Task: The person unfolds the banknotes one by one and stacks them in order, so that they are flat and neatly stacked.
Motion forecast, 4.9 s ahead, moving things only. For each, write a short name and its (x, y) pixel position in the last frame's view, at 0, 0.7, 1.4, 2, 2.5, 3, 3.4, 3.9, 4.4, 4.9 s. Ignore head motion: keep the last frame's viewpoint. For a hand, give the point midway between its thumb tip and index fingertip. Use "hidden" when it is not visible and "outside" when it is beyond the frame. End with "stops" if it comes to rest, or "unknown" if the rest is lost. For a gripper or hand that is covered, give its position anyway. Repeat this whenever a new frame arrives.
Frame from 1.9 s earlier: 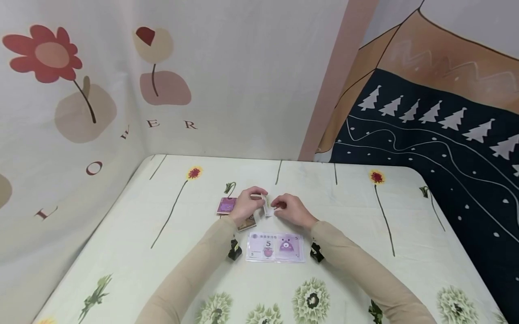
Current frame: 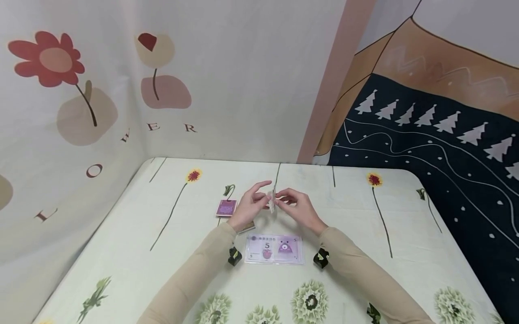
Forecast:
white play banknote marked 1: (272, 202) (276, 203) (276, 209) (277, 212) (278, 218) (276, 225) (275, 230) (274, 239) (274, 244) (274, 246)
left hand: (264, 189) (260, 193) (253, 201) (251, 205) (252, 212) (250, 218) (248, 224) (248, 233) (247, 240) (247, 243)
right hand: (268, 199) (283, 191) (288, 202) (289, 206) (290, 211) (288, 219) (287, 225) (288, 234) (287, 241) (286, 243)

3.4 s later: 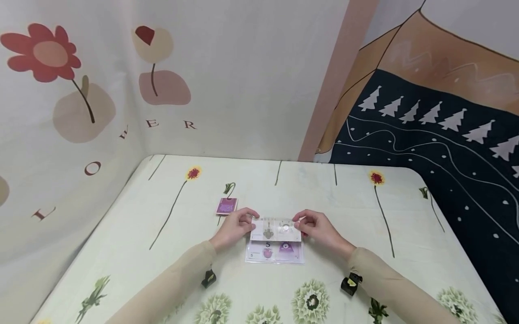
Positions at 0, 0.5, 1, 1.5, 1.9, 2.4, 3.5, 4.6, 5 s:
white play banknote marked 1: (276, 229) (276, 237) (276, 244) (277, 246) (275, 246) (274, 249) (275, 251) (261, 250) (261, 250)
left hand: (249, 223) (249, 231) (248, 239) (248, 242) (248, 243) (247, 245) (245, 242) (211, 211) (206, 204)
right hand: (288, 224) (289, 233) (288, 240) (287, 242) (286, 243) (287, 244) (287, 244) (264, 220) (249, 213)

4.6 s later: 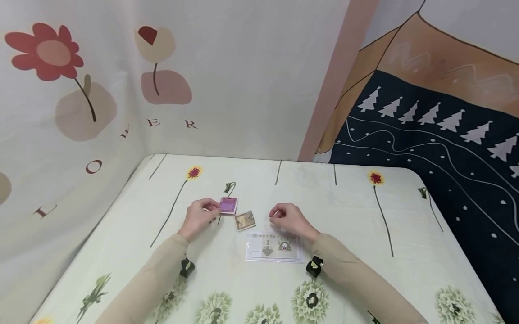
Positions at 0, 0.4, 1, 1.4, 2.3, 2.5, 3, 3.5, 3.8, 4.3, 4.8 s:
dark purple play banknote: (229, 206) (229, 206) (228, 206) (228, 206) (232, 200) (236, 196) (247, 195) (254, 201) (262, 204) (266, 206) (269, 207)
left hand: (212, 210) (207, 203) (214, 201) (214, 201) (224, 197) (228, 193) (240, 194) (244, 196) (247, 197) (247, 201) (247, 203)
right hand: (264, 219) (249, 212) (225, 206) (226, 208) (225, 205) (228, 202) (239, 200) (251, 199) (267, 194) (272, 201) (280, 205)

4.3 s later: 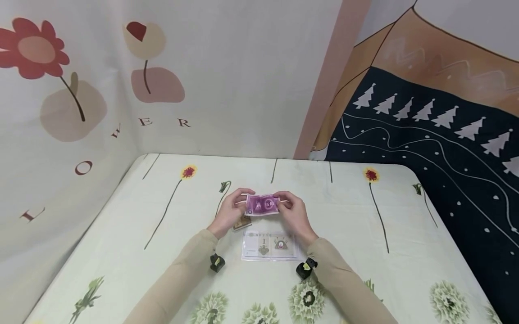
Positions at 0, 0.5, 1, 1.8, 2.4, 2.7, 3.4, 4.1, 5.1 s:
dark purple play banknote: (262, 205) (264, 207) (269, 208) (268, 218) (263, 220) (268, 222) (270, 234) (271, 243) (271, 245)
left hand: (242, 201) (242, 202) (244, 205) (242, 216) (236, 220) (240, 222) (244, 232) (243, 241) (245, 243)
right hand: (268, 200) (276, 204) (280, 205) (283, 217) (282, 219) (282, 221) (285, 232) (283, 239) (282, 242)

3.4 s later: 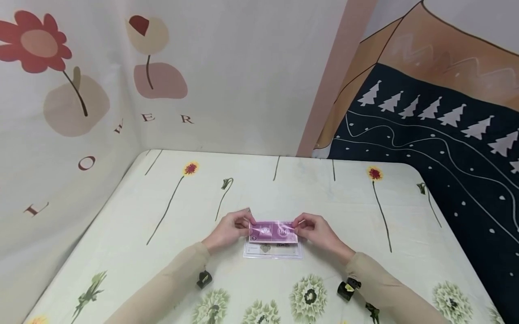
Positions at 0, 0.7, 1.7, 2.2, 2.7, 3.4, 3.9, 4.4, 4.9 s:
dark purple play banknote: (272, 232) (273, 240) stops
left hand: (246, 229) (245, 238) (247, 241) (247, 240) (239, 227) (223, 212) (224, 210) (226, 208) (233, 208)
right hand: (287, 230) (285, 237) (284, 240) (284, 240) (280, 232) (253, 223) (242, 220) stops

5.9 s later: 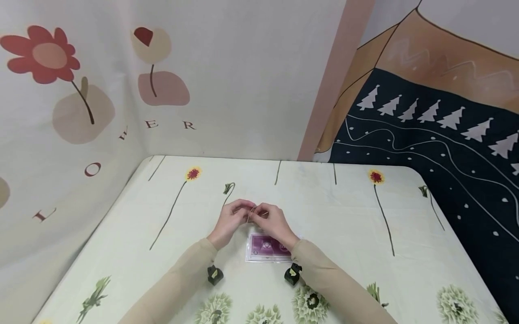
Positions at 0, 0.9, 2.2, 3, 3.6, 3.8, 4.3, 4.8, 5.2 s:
brown play banknote: (251, 214) (261, 208) (281, 212) (281, 220) (275, 236) (275, 239) (273, 243) stops
left hand: (244, 209) (252, 211) (257, 210) (255, 218) (251, 234) (251, 238) (247, 243) stops
right hand: (244, 216) (267, 212) (293, 212) (293, 217) (289, 233) (288, 236) (283, 238) stops

